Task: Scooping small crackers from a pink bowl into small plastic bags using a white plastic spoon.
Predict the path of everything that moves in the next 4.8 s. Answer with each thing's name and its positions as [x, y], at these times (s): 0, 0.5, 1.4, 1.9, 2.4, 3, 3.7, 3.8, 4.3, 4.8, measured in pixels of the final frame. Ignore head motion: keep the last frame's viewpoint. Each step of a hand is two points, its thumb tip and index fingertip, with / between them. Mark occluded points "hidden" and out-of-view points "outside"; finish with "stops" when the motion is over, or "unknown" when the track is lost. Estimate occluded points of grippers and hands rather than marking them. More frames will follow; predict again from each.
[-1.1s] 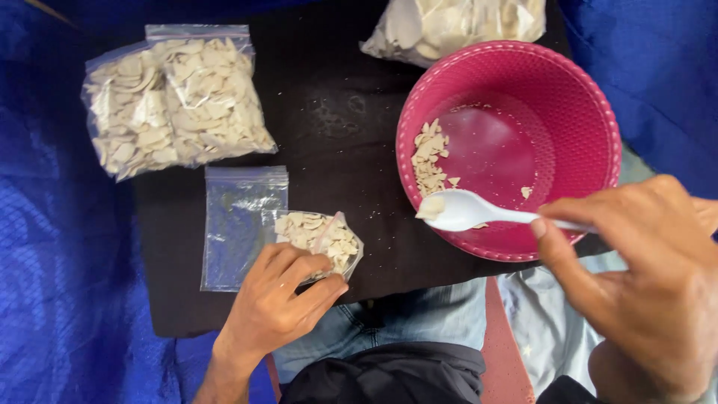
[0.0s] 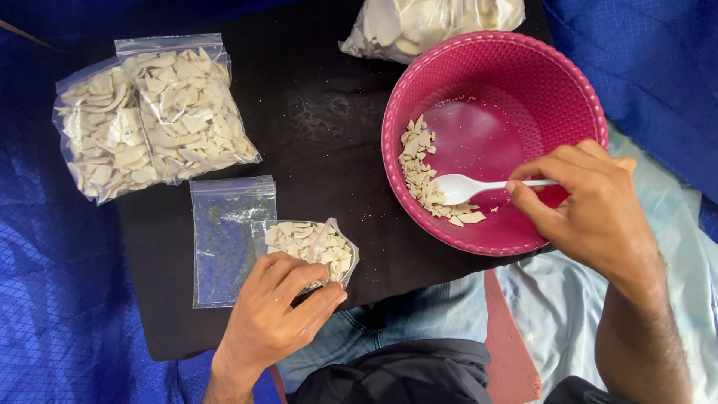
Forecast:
white plastic spoon: [489, 185] [430, 225] [473, 141] [449, 209] [516, 124] [488, 155] [421, 217] [448, 202] [515, 187] [514, 192]
left hand: [340, 283]/[332, 291] [339, 283]/[330, 295] [341, 284]/[331, 290] [342, 279]/[331, 291] [338, 282]/[329, 293] [339, 283]/[332, 290] [336, 280]/[325, 294] [334, 280]/[325, 294] [350, 275]/[341, 260] [356, 263]/[339, 262]
right hand: [513, 188]/[514, 190] [448, 226]/[459, 223] [498, 141]/[501, 142] [477, 208]/[486, 207] [539, 126]/[549, 125] [515, 151]/[517, 152] [437, 218]/[444, 218] [470, 204]/[478, 208] [541, 186]/[543, 186] [551, 191]/[551, 193]

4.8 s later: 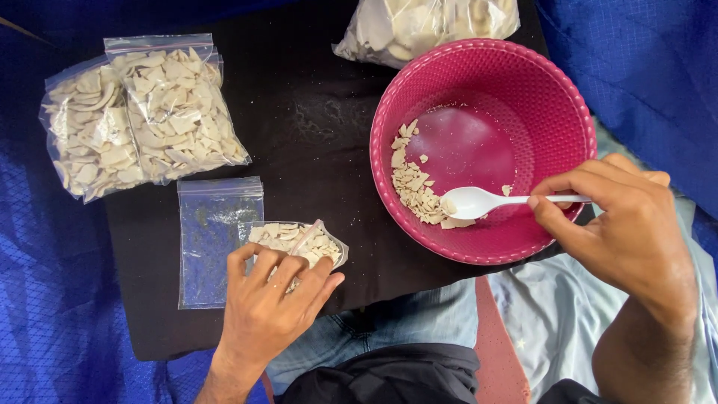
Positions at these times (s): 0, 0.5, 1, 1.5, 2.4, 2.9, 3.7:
white plastic spoon: [503, 200] [418, 241] [545, 193] [511, 202] stops
small zip bag partly filled with crackers: [297, 248] [295, 250] [299, 259] [295, 263] [304, 251] [313, 245] [282, 252]
left hand: [341, 268]/[323, 266] [339, 276]/[320, 274] [266, 290]/[260, 287] [243, 285]/[232, 271] [267, 261]/[250, 233] [268, 273]/[257, 236] [280, 284]/[251, 219]
right hand: [538, 201]/[537, 202] [432, 244]/[444, 244] [563, 208]/[561, 207] [533, 222]/[536, 212] [344, 274]/[350, 264] [352, 269]/[355, 261] [326, 268]/[329, 262]

